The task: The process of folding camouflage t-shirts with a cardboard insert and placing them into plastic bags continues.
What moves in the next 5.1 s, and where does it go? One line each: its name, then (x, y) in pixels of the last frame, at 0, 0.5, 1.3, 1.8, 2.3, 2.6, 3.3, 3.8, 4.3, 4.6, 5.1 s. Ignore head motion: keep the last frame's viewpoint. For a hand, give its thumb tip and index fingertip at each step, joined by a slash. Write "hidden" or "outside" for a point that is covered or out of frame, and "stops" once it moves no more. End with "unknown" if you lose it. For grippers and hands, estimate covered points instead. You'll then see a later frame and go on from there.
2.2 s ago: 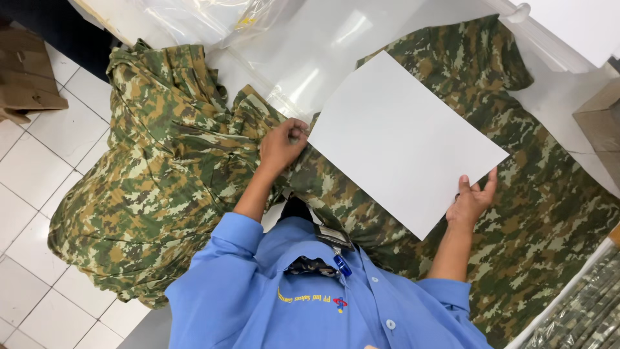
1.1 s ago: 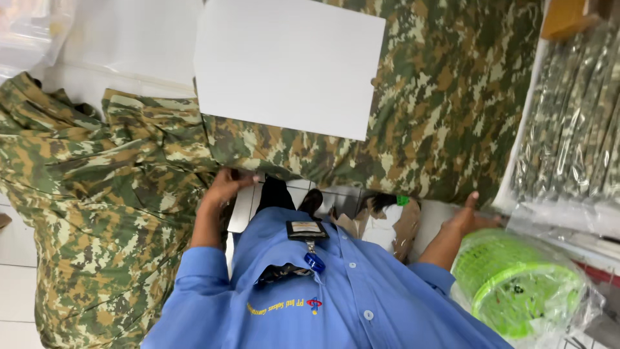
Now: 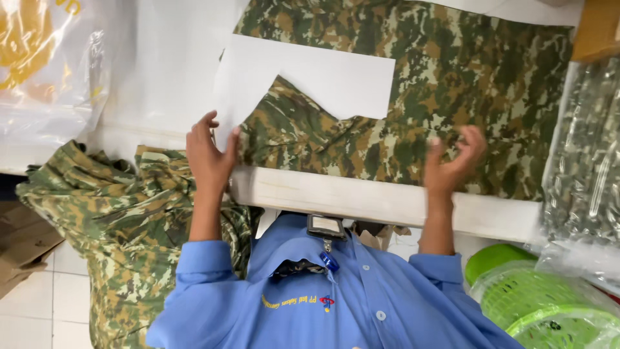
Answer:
camouflage t-shirt: (412, 107) (419, 111) (402, 108) (388, 128) (378, 139) (385, 134) (378, 131) (377, 131) (382, 118) (383, 105) (373, 121)
left hand: (239, 136)/(215, 120) (243, 137)/(229, 146) outside (276, 111)/(266, 105) (296, 98)/(284, 92) (250, 173)/(263, 168) (251, 125)/(250, 126) (255, 115)/(252, 120) (263, 106)/(256, 104) (257, 95)/(252, 93) (254, 119)/(246, 111)
right hand: (438, 142)/(467, 132) (390, 100)/(407, 80) (557, 38)/(551, 10) (543, 161)/(539, 155) (522, 117)/(541, 99) (481, 87)/(494, 66) (263, 123)/(267, 120) (266, 134)/(256, 131) (466, 31)/(464, 16) outside outside

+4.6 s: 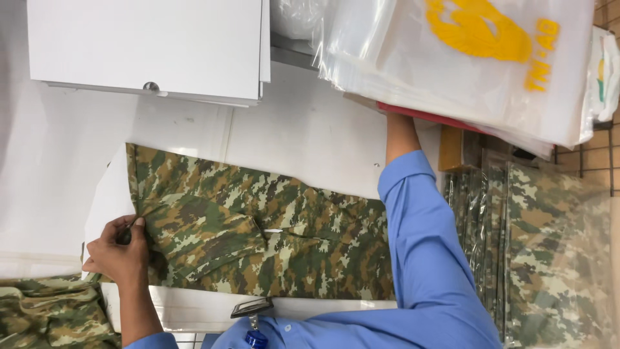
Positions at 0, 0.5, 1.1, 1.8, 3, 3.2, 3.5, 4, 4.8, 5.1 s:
camouflage t-shirt: (276, 228) (280, 234) (248, 240) (258, 233) (227, 230) (193, 225) (222, 207) (262, 234) (263, 230) (260, 240)
small clear plastic clip: hidden (313, 134) (92, 260) (105, 260) (113, 256) hidden hidden hidden hidden hidden
left hand: (141, 225)/(134, 224) (137, 249)/(126, 243) (133, 257)/(110, 245) (137, 250)/(117, 256) (79, 320)/(96, 288) (67, 314)/(91, 288) (109, 239)/(106, 232) (203, 189)/(194, 187) (207, 188)/(204, 177) (195, 202)/(196, 201)
right hand: (426, 95)/(426, 78) (323, 135)/(325, 132) (127, 236)/(120, 241) (157, 232)/(135, 246) (170, 286)/(181, 218) (67, 268)/(77, 210) (247, 226)/(257, 212) (290, 188)/(295, 183) (285, 187)/(288, 172) (302, 200)/(302, 196)

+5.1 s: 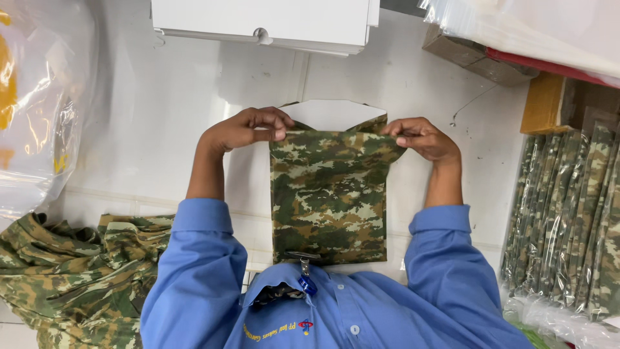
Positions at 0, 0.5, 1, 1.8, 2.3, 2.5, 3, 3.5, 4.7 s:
camouflage t-shirt: (329, 189) (333, 187) (334, 173) (344, 148) (351, 151) stops
white cardboard insert: (329, 114) (331, 105) (316, 98) (331, 228) (338, 225) stops
clear plastic bag with yellow logo: hidden hidden hidden hidden outside outside outside outside (237, 245)
left hand: (289, 141)/(288, 141) (282, 122)/(276, 121) (267, 127)/(264, 118) (286, 214)/(270, 213) (348, 169)/(330, 173) (450, 126)/(437, 124) (527, 37)/(542, 2) (464, 61)/(493, 10) (257, 240)/(247, 248)
right hand: (390, 143)/(390, 139) (382, 119)/(387, 122) (322, 131)/(346, 113) (363, 211)/(364, 184) outside outside outside (549, 106)/(537, 105) (263, 234)/(262, 229)

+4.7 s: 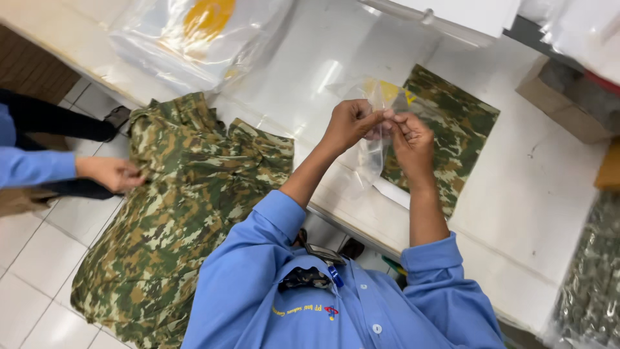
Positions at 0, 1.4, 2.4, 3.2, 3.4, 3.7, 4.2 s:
camouflage t-shirt: (446, 141) (446, 141) (446, 141) (381, 142) (375, 148) (397, 143) (416, 144)
white cardboard insert: (392, 192) (392, 192) (392, 192) (393, 227) (384, 231) (395, 224) hidden
clear plastic bag with yellow logo: (378, 116) (480, 103) (486, 74) (465, 73) (445, 83) (449, 72) (465, 72)
left hand: (392, 119)/(374, 132) (425, 133)/(432, 113) (429, 78)/(427, 65) (355, 87)/(338, 70) (347, 95)/(338, 93) (390, 85)/(381, 86) (403, 86)/(400, 91)
right hand: (387, 129)/(388, 124) (511, 176)/(510, 169) (504, 117)/(510, 116) (386, 95)/(394, 81) (372, 95)/(377, 86) (393, 75)/(389, 74) (404, 74)/(403, 75)

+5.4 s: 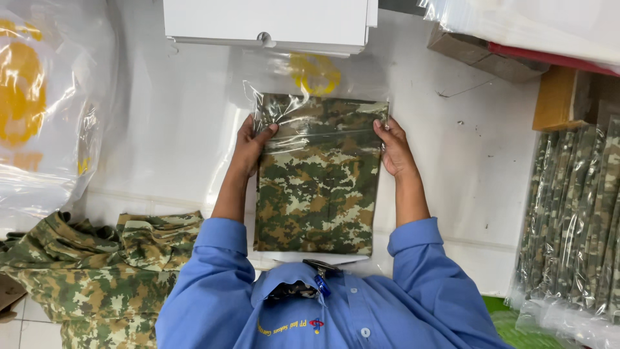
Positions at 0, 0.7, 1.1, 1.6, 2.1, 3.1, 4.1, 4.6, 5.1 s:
camouflage t-shirt: (318, 174) (321, 187) (322, 184) (321, 184) (356, 138) outside hidden hidden hidden
white cardboard insert: (315, 258) (305, 268) (325, 262) (327, 259) (390, 205) outside hidden hidden hidden
clear plastic bag with yellow logo: (318, 97) (323, 180) (324, 184) (324, 196) (366, 153) outside hidden hidden hidden
camouflage t-shirt: (102, 286) (102, 286) (102, 286) (102, 286) (102, 286) hidden (111, 326) (129, 314) outside
left hand: (283, 132)/(275, 126) (287, 278)/(277, 240) (285, 273)/(277, 252) (291, 299)/(293, 304) (345, 273)/(356, 254) outside outside (146, 346)/(141, 338) outside/(107, 314)
right hand: (373, 127)/(377, 125) (373, 258)/(368, 246) (374, 256)/(372, 250) (377, 286)/(374, 278) (395, 219)/(409, 211) outside (138, 282)/(134, 270) (213, 254)/(216, 255) (174, 324)/(181, 323)

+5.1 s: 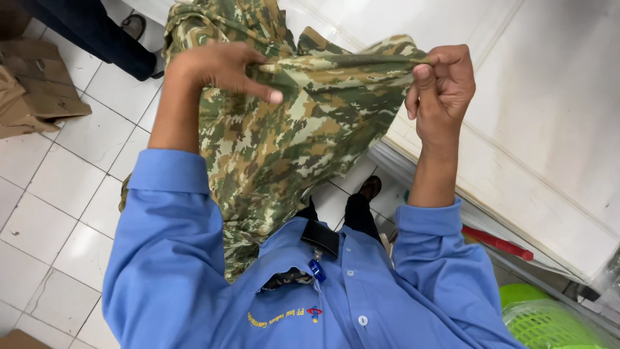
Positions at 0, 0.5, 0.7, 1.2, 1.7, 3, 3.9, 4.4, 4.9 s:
camouflage t-shirt: (286, 141) (264, 135) (273, 130) (423, 234) (525, 115) outside outside outside (572, 80)
left hand: (281, 111)/(272, 73) (285, 21)/(283, 6) outside (169, 202)/(192, 73) (419, 34)/(398, 46) outside outside outside (444, 138)/(446, 118)
right hand: (420, 70)/(428, 72) (336, 169)/(337, 156) (290, 212)/(296, 216) outside outside unknown

